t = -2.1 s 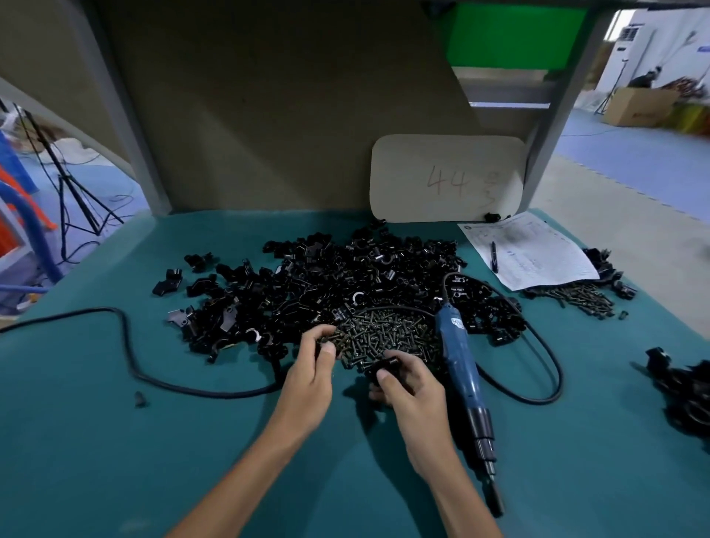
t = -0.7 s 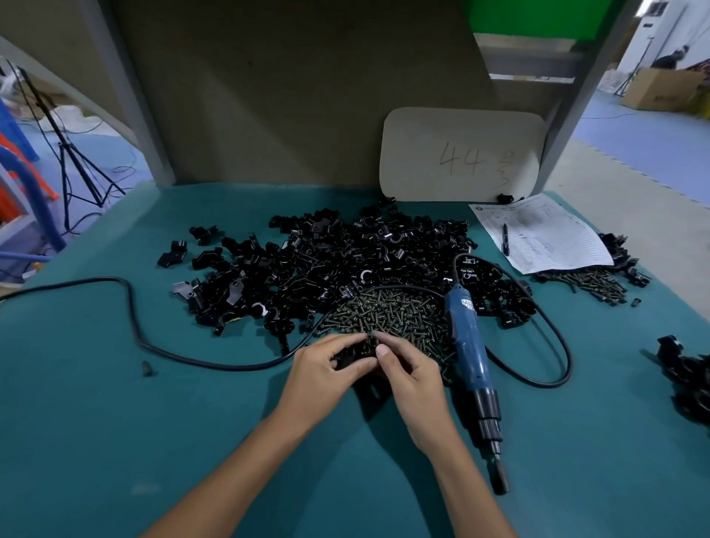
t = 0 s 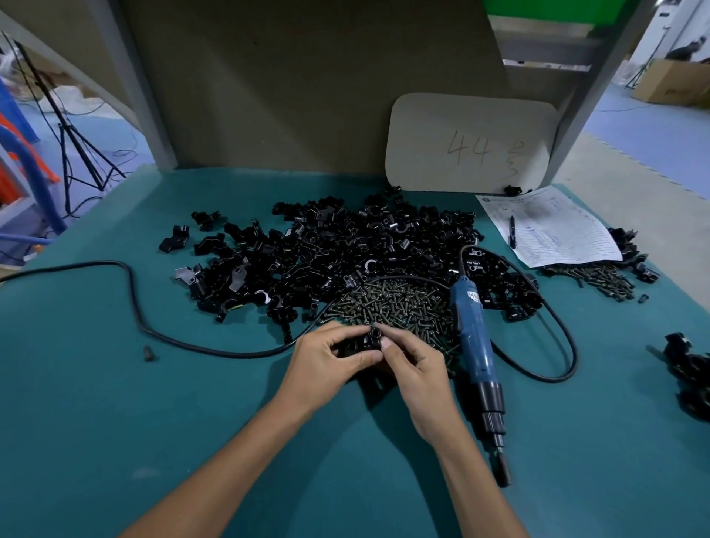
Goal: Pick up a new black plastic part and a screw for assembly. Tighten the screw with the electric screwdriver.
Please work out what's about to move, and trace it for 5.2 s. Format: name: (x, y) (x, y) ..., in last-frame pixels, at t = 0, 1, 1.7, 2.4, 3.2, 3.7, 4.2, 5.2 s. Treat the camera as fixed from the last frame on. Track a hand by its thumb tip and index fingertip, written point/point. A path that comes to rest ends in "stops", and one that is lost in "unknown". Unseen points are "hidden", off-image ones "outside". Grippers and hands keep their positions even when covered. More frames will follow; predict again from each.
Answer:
blue electric screwdriver: (481, 369) (481, 369) (481, 369) (481, 369) (480, 369) (497, 333) (486, 333) (484, 331)
small dark screw: hidden (377, 306) (391, 331) (373, 335) hidden hidden hidden hidden
left hand: (381, 353)/(374, 323) (377, 347)/(366, 319) (374, 343)/(364, 318) (372, 347)/(362, 320) (374, 341)/(360, 315) (377, 348)/(367, 320) (382, 356)/(374, 325) (382, 354)/(373, 325)
right hand: (383, 338)/(373, 320) (381, 308)/(371, 303) (396, 326)/(394, 321) (375, 329)/(382, 344) (455, 330)/(498, 309) (530, 293)/(503, 307) (530, 310)/(504, 313) (520, 308)/(490, 309)

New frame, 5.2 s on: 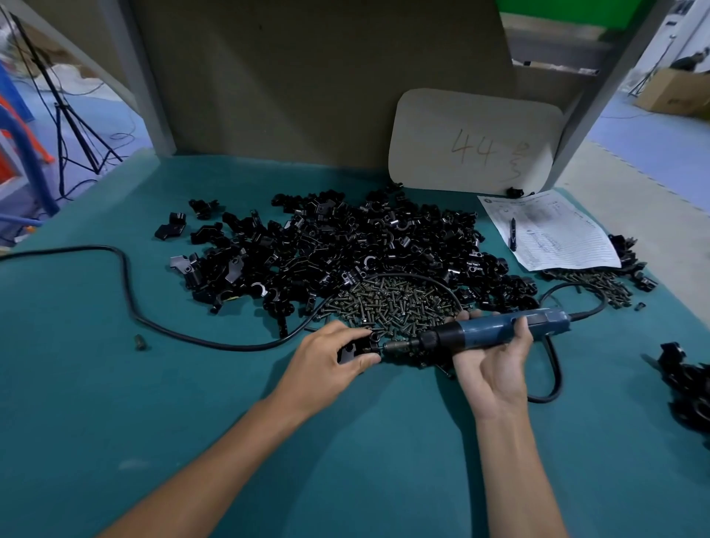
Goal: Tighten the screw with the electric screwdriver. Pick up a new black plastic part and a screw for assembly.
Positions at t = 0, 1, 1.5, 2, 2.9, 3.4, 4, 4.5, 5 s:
blue electric screwdriver: (483, 333) (481, 333) (481, 332) (480, 332) (522, 370) stops
black plastic clamp body: (355, 348) (356, 350) (358, 352) (357, 353) (332, 324) (340, 329) (348, 336) (354, 340) (356, 342)
black plastic clamp cap: (372, 343) (374, 344) (375, 348) (374, 348) (345, 324) (350, 320) (360, 328) (366, 332) (367, 335)
small dark screw: hidden hidden hidden hidden hidden (440, 364) (395, 332) (375, 328) (375, 332)
left hand: (379, 352)/(371, 322) (381, 356)/(373, 325) (383, 362)/(374, 328) (383, 362)/(373, 330) (368, 336)/(329, 303) (358, 326)/(353, 336) (369, 336)/(362, 312) (371, 341)/(369, 320) (372, 343)/(369, 319)

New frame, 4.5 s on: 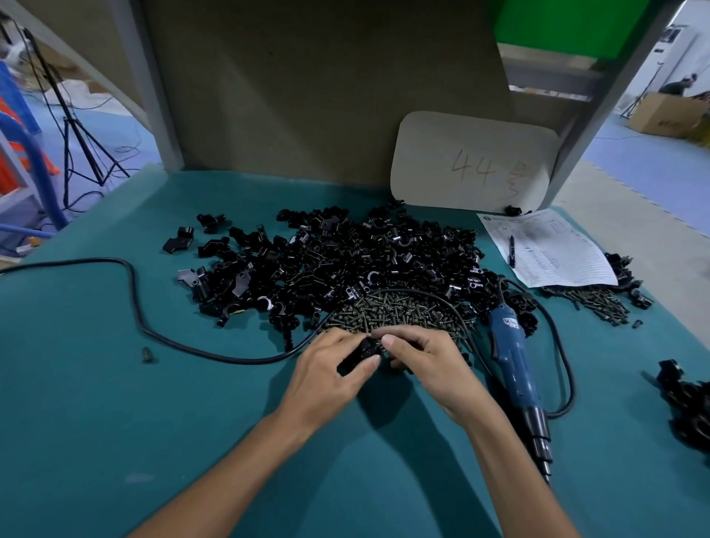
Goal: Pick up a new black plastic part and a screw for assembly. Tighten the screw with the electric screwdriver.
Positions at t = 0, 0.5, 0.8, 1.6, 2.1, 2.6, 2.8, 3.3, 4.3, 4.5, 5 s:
blue electric screwdriver: (521, 386) (521, 386) (521, 386) (496, 354) (493, 356) (505, 355) (490, 354) (487, 356) (483, 357) (482, 356) (490, 352)
black plastic clamp body: (358, 355) (361, 357) (366, 363) (375, 379) (376, 382) stops
black plastic clamp cap: (371, 347) (372, 350) (376, 355) (382, 377) stops
left hand: (376, 356)/(373, 335) (377, 358)/(373, 334) (381, 366)/(375, 338) (397, 388)/(370, 376) (400, 395)/(372, 379) (400, 394)/(364, 390) (393, 388)/(363, 380) (395, 388)/(365, 380) (394, 387)/(366, 380) (394, 387)/(366, 381) (395, 391)/(366, 386)
right hand: (384, 338)/(371, 331) (384, 341)/(377, 346) (388, 338)/(402, 365) (547, 329)/(512, 329) (535, 332)/(503, 331) (539, 344)/(516, 331) (530, 331)/(498, 330) (524, 332)/(493, 332) (520, 333)/(482, 332) (517, 334)/(483, 332) (535, 331)/(491, 327)

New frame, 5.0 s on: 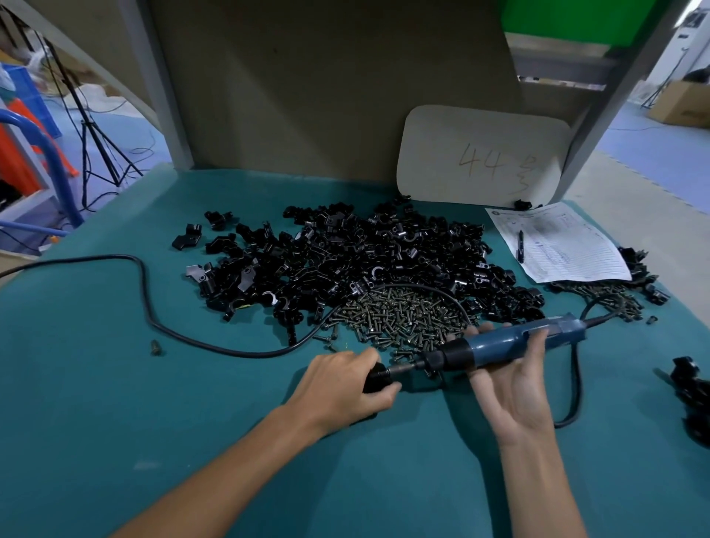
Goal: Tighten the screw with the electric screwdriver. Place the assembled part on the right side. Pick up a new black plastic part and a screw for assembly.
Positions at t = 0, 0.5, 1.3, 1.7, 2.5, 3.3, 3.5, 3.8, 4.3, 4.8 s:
blue electric screwdriver: (494, 347) (490, 375) stops
black plastic clamp body: (376, 378) (380, 336) (697, 375) hidden hidden hidden hidden hidden hidden hidden
black plastic clamp cap: (383, 375) (388, 334) (707, 375) hidden hidden hidden hidden hidden hidden hidden
black plastic clamp body: hidden hidden hidden (293, 298) (306, 282) (380, 343) (379, 346) (387, 348) (386, 343) (376, 352)
black plastic clamp cap: hidden hidden hidden (526, 309) (510, 299) (403, 340) (399, 339) (403, 337) (399, 336) (391, 343)
left hand: (396, 385)/(368, 380) (399, 343)/(381, 332) (325, 289)/(315, 277) (311, 303)/(288, 284) (321, 283)/(324, 277) (395, 345)/(402, 324) (397, 350)/(407, 327) (402, 348)/(400, 328) (393, 345)/(396, 329) (394, 352)/(387, 322)
right hand: (539, 326)/(495, 321) (482, 347)/(514, 331) outside (523, 313)/(520, 296) (514, 308)/(504, 288) (412, 327)/(392, 347) (405, 332)/(399, 343) (414, 331)/(406, 332) (403, 343)/(400, 322) (395, 355)/(392, 348)

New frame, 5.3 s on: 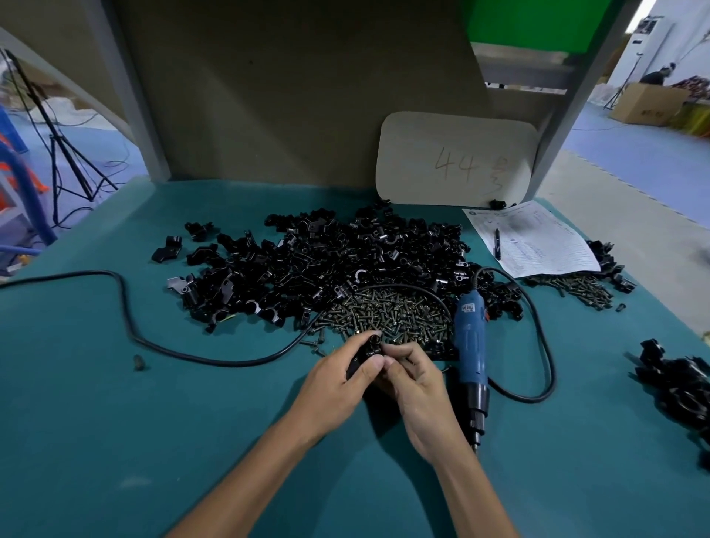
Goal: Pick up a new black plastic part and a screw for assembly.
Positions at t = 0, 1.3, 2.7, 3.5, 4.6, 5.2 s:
blue electric screwdriver: (473, 368) (473, 368) (473, 368) (473, 368) (500, 352) (505, 358)
black plastic clamp body: (363, 355) (363, 353) (366, 350) (369, 357) (368, 356) (376, 367)
black plastic clamp cap: (375, 347) (373, 344) (377, 343) (379, 347) (378, 347) (387, 358)
small dark screw: hidden hidden (385, 341) (386, 343) (394, 363) (398, 366)
left hand: (383, 353)/(382, 325) (376, 354)/(373, 331) (376, 353)/(374, 332) (380, 360)/(381, 337) (381, 357)/(377, 336) (388, 369)/(389, 346)
right hand: (383, 359)/(376, 353) (383, 358)/(374, 351) (387, 338)/(385, 334) (386, 334)/(399, 362) (533, 331)/(499, 336) (548, 338)/(509, 339)

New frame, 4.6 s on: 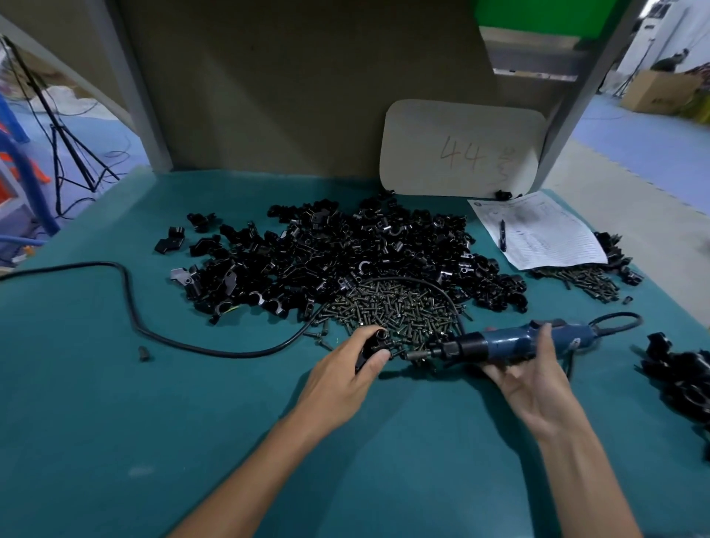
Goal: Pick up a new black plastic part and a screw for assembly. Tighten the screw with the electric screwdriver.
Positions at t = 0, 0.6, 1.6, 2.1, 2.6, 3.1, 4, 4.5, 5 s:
blue electric screwdriver: (505, 345) (510, 350) (503, 347) (500, 348) (500, 348) (499, 349) (509, 344) (523, 377) (512, 361)
black plastic clamp body: (372, 348) (380, 359) (376, 359) (378, 361) (379, 362) (379, 363) (372, 356) (349, 343) (357, 355)
black plastic clamp cap: (382, 339) (391, 351) (388, 351) (390, 353) (391, 355) (391, 356) (384, 348) (362, 341) (375, 357)
left hand: (385, 350)/(381, 328) (393, 362)/(393, 339) (391, 364)/(391, 345) (391, 366)/(393, 349) (391, 366)/(393, 348) (392, 367)/(393, 349) (388, 360)/(383, 340) (382, 353)/(357, 315) (370, 346)/(371, 354)
right hand: (539, 324)/(504, 329) (554, 331)/(514, 331) (547, 327)/(505, 321) (535, 328)/(489, 327) (536, 328)/(488, 326) (533, 329)/(485, 327) (549, 329)/(499, 323) (506, 342)/(537, 338) (459, 362)/(454, 358)

